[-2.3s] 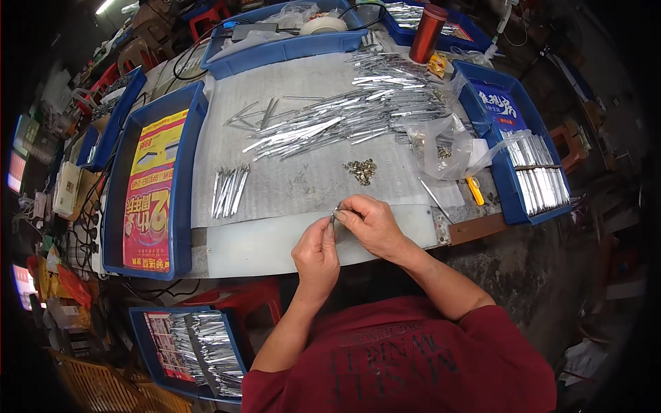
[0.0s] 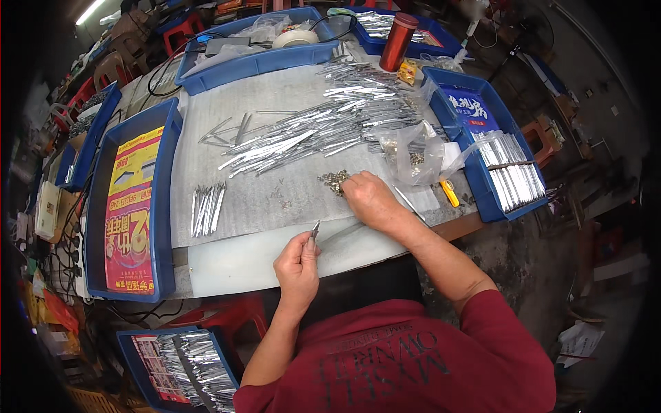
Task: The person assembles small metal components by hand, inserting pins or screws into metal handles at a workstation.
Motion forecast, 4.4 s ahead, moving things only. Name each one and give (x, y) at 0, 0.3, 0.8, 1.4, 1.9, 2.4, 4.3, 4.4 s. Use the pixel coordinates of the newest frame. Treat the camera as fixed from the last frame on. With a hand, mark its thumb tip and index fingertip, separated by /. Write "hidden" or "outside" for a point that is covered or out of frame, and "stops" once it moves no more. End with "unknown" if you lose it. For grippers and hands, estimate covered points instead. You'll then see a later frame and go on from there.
slim silver metal handle: hidden (311, 230) (311, 227) (325, 231) (327, 228) stops
right hand: (354, 194)/(353, 194) (351, 192)/(351, 191) (343, 213)/(342, 212) (333, 222)/(330, 225) (334, 218)/(327, 229) (330, 221)/(325, 228) (336, 225)/(341, 224) (335, 227)/(341, 224)

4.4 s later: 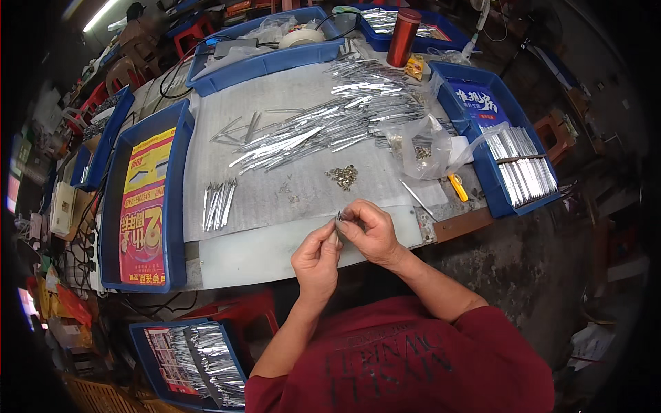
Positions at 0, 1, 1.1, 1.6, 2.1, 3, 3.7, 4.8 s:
slim silver metal handle: (337, 222) (351, 225) (352, 224) (332, 236) (341, 236) (364, 224) hidden hidden
left hand: (336, 234)/(334, 219) (343, 233)/(343, 219) (349, 236)/(350, 223) (325, 251)/(332, 238) (332, 255)/(344, 238) (354, 243)/(365, 224) (212, 196)/(212, 191) (245, 164)/(245, 161)
right hand: (341, 221)/(347, 219) (354, 219)/(356, 220) (357, 219)/(359, 220) (371, 230)/(375, 228) (374, 243)/(379, 242) (381, 250)/(384, 249) (383, 241)/(387, 241) (385, 241)/(389, 241)

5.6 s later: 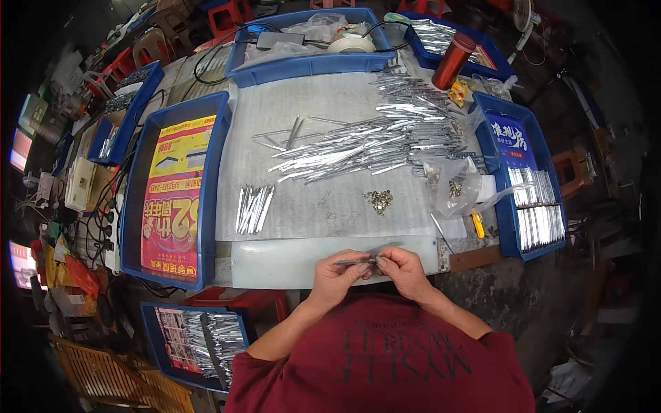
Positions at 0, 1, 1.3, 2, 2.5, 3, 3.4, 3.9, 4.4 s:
slim silver metal handle: (353, 261) (307, 239) (310, 237) (314, 236) (315, 237) (316, 235) (321, 229) (336, 231) (342, 231)
left hand: (365, 267)/(367, 257) (315, 249)/(323, 244) (318, 250)/(324, 243) (321, 250)/(327, 242) (321, 251)/(327, 243) (322, 251)/(327, 241) (322, 246)/(325, 233) (336, 241)/(336, 231) (342, 240)/(343, 230)
right hand: (380, 259)/(373, 260) (360, 221)/(349, 211) (357, 217)/(356, 214) (351, 212)/(351, 213) (351, 210)/(356, 210) (354, 214)/(353, 213) (352, 211)/(353, 210) (347, 229)/(349, 230) (349, 226)/(351, 230)

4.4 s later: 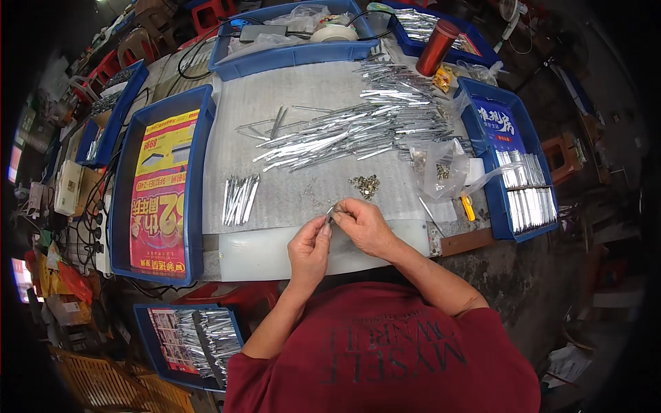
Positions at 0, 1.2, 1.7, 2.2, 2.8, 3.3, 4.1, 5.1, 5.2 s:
slim silver metal handle: (328, 218) (329, 217) (324, 221) (325, 222) (330, 218) (338, 216) (346, 210) (358, 215) (357, 215)
left hand: (329, 227)/(330, 218) (329, 224)/(331, 219) (325, 230)/(327, 225) (325, 231)/(328, 226) (329, 229)/(332, 223) (335, 226)/(338, 219) (340, 223)/(342, 209) (352, 227)/(354, 213) unknown
right hand: (336, 213)/(338, 217) (368, 198)/(367, 195) (376, 200)/(379, 199) (377, 202)/(375, 201) (373, 199)/(376, 198) (374, 199)/(376, 197) (367, 211)/(366, 211) (364, 211)/(358, 216) (363, 211)/(356, 217)

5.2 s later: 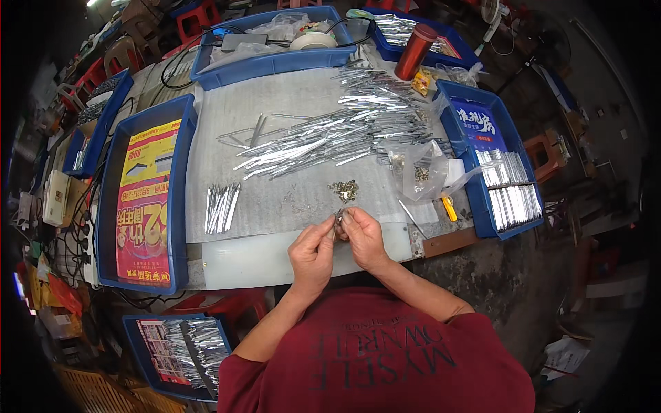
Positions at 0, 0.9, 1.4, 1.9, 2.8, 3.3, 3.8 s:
right hand: (343, 216)/(336, 222) (343, 209)/(341, 223) (346, 205)/(347, 205) (346, 208)/(345, 210) (343, 217)/(346, 219) (348, 218)/(350, 221) (351, 222)/(353, 223)

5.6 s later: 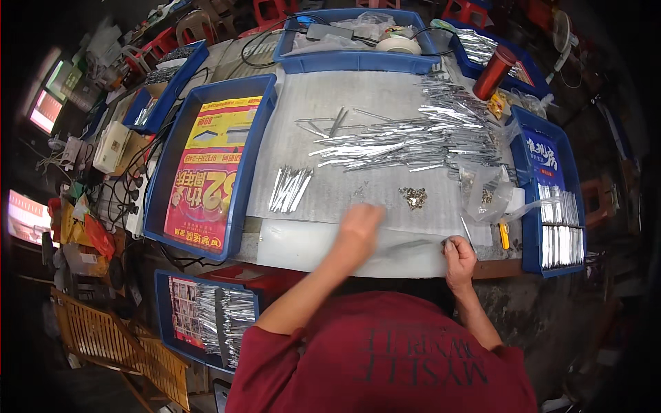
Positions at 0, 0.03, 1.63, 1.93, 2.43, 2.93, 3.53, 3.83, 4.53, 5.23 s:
slim silver metal handle: (314, 120) (314, 120) (314, 100) (354, 182) (383, 244) (383, 250) (361, 236) (357, 232) (359, 226) (369, 224)
left hand: (372, 226)/(382, 211) (356, 214)/(365, 200) (314, 108)/(312, 98) (357, 173)/(341, 148) (381, 238)/(376, 229) (376, 254)/(380, 246) (356, 239)/(356, 236) (353, 237)/(354, 233) (363, 233)/(363, 223) (369, 233)/(369, 220)
right hand: (448, 241)/(444, 244) (448, 241)/(444, 244) (441, 244)/(442, 246) (438, 241)/(439, 242) (402, 254)/(405, 249) (393, 253)/(397, 249) (382, 204)/(385, 206) (383, 205)/(384, 206) (377, 218)/(375, 227) (378, 228)/(376, 232)

